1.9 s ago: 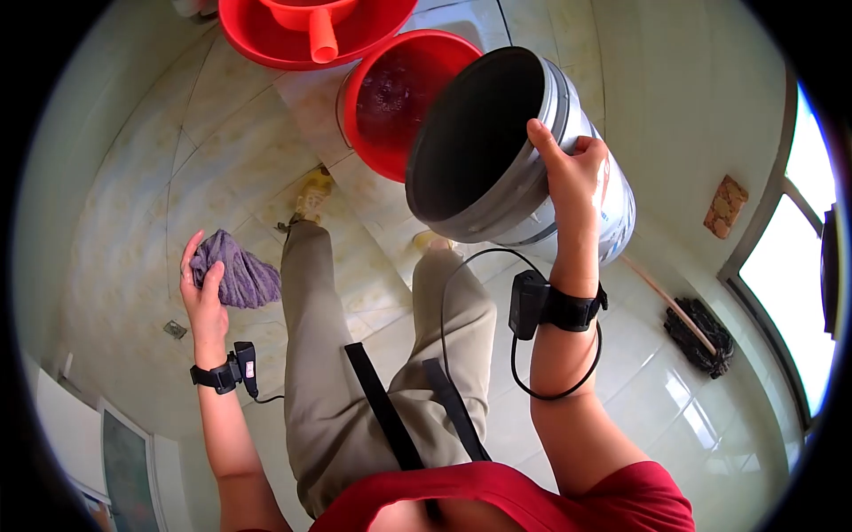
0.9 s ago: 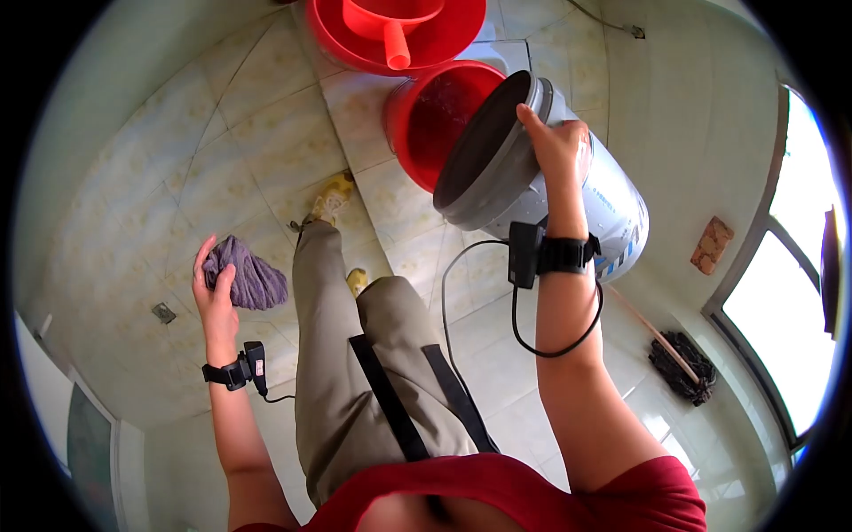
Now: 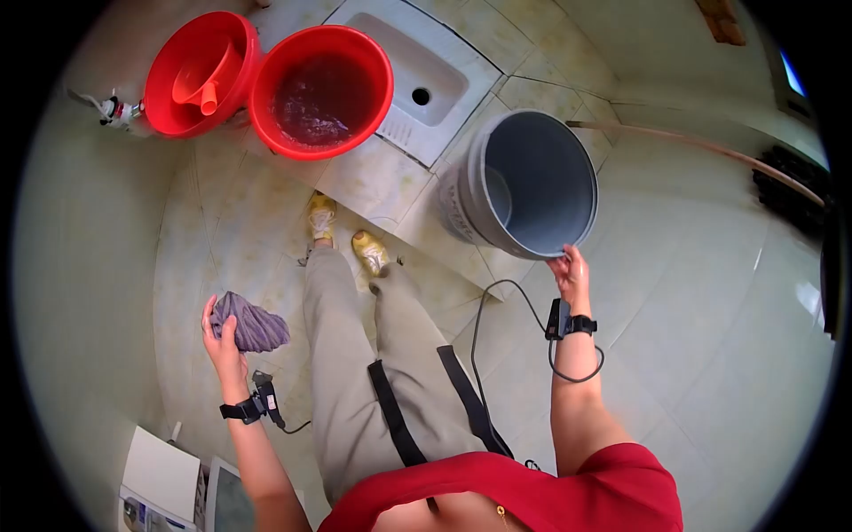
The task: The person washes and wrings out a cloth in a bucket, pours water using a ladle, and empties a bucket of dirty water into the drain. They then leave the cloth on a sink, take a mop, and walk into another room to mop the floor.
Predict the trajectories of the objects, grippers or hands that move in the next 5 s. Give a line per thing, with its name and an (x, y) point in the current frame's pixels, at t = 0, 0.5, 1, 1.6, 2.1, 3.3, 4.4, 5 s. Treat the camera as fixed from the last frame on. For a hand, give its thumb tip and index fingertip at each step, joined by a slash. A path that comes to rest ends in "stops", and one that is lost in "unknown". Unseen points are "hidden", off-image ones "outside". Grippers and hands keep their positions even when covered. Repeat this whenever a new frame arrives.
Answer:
gray plastic bucket: (522, 184) (533, 253) hidden hidden hidden hidden (460, 298) (460, 298)
purple-gray cloth: (249, 325) (236, 329) (219, 342) (236, 482) (195, 501) outside outside outside
door with painted glass panel: (229, 500) (229, 500) (229, 500) (229, 500) (229, 500) outside outside outside
left hand: (228, 318)/(213, 297) (212, 327)/(199, 307) (211, 338)/(188, 325) (252, 485)/(245, 488) outside outside outside outside
right hand: (566, 247)/(559, 245) (518, 259)/(501, 267) (234, 350)/(199, 307) (236, 480)/(224, 477) (194, 500)/(186, 501) outside outside (169, 501)/(152, 498)

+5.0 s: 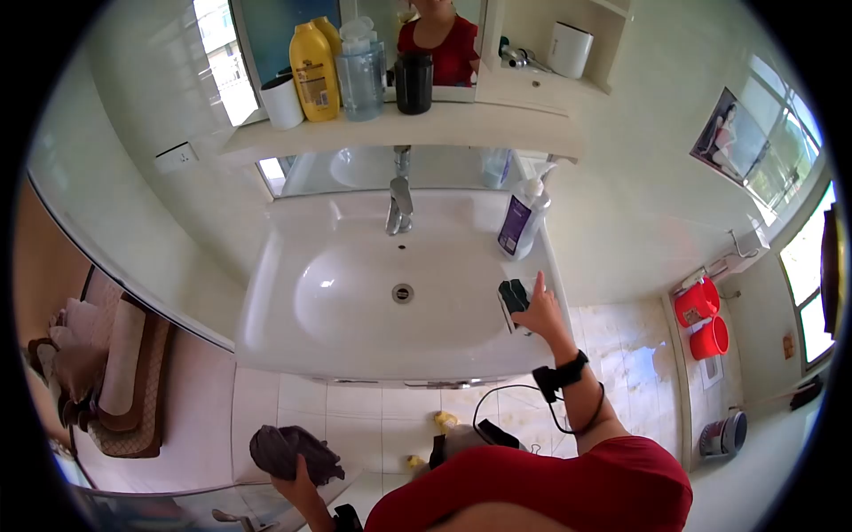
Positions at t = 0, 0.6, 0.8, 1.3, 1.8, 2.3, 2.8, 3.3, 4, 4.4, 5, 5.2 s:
purple-gray cloth: (293, 454) (286, 492) (292, 502) (245, 505) (134, 453) (110, 389) (125, 328) (151, 306) (228, 332) (272, 351) hidden hidden
dark green tissue pack: (515, 302) (519, 115) (519, 104) (502, 108) (502, 108) (502, 108) (502, 108) (502, 108) (502, 108) (502, 108) (502, 108) hidden
left hand: (296, 454)/(281, 451) (295, 492)/(282, 492) (294, 500)/(283, 502) (251, 504)/(242, 500) (145, 455)/(147, 446) (122, 389)/(122, 385) (127, 349)/(131, 351) (158, 320)/(164, 307) (248, 354)/(248, 340) (361, 449)/(368, 449) (608, 459)/(613, 459) (656, 437)/(659, 435)
right hand: (517, 316)/(543, 268) (541, 111)/(525, 66) (539, 106)/(537, 69) (412, 242)/(391, 224) (175, 421)/(161, 408) (137, 405)/(131, 391) (129, 336)/(139, 340) (150, 317)/(166, 318) (294, 504)/(306, 502) (417, 513)/(425, 508) outside (622, 526)/(618, 526)

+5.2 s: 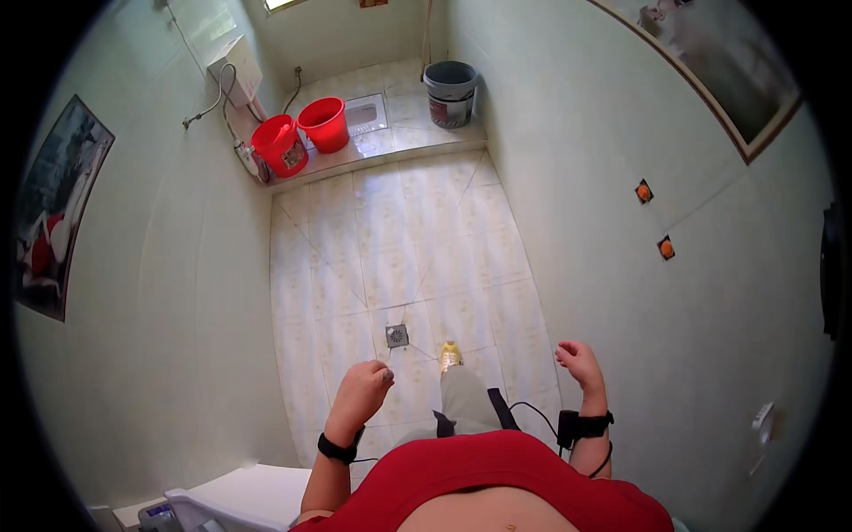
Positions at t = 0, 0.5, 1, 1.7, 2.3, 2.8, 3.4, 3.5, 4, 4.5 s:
wooden-handled mop: (427, 29) (427, 29) (427, 29) outside outside outside (343, 115) (345, 129) (422, 309) outside
left hand: (390, 383)/(387, 380) (341, 193)/(340, 193) (363, 75)/(362, 72) (375, 40)/(371, 41) (370, 37)/(362, 38) (343, 33)/(333, 37) (326, 110)/(324, 111) (335, 120)/(333, 120) (489, 384)/(483, 386) outside
right hand: (556, 350)/(556, 346) (432, 91)/(428, 94) (458, 18)/(456, 22) outside outside outside (350, 61)/(354, 57) (346, 73)/(350, 68) (330, 236)/(331, 234) (341, 424)/(340, 420)

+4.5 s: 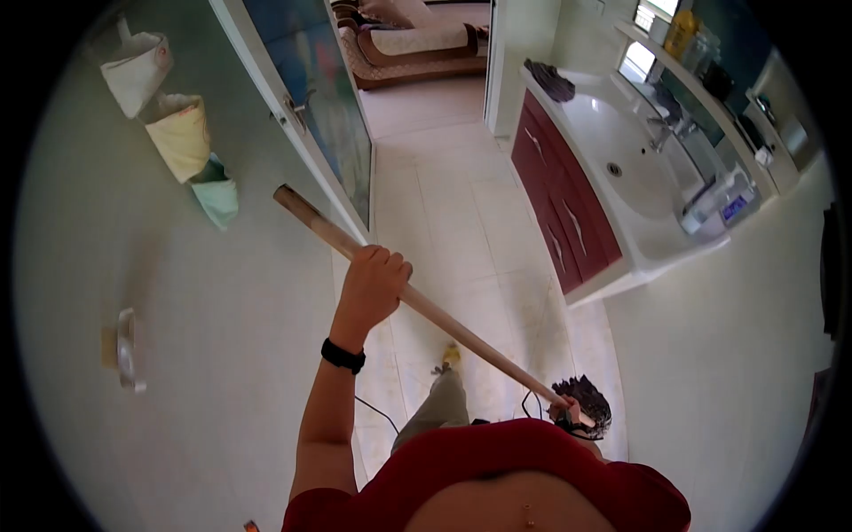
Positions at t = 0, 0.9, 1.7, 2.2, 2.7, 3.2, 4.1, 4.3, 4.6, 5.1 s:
wooden-handled mop: (459, 332) (426, 63) (436, 23) (466, 13) (507, 14) (544, 36) (630, 15) (633, 20) (613, 13) (544, 5)
light blue backpack: hidden (515, 40) (515, 40) (515, 40) (515, 40) (515, 40) (513, 28) (513, 22) stops
left hand: (394, 279)/(401, 272) (405, 23)/(407, 22) (425, 2)/(429, 1) outside (509, 0)/outside (542, 8)/(543, 6) (517, 23)/(513, 23) (509, 12)/(505, 12) outside outside
right hand: (566, 398)/(566, 403) (502, 175)/(498, 174) (476, 103)/(473, 102) (474, 77)/(472, 76) (494, 62)/(493, 62) (537, 50)/(536, 51) (586, 45)/(585, 47) (595, 42)/(594, 43) (599, 33)/(599, 34) (577, 13)/(578, 14)

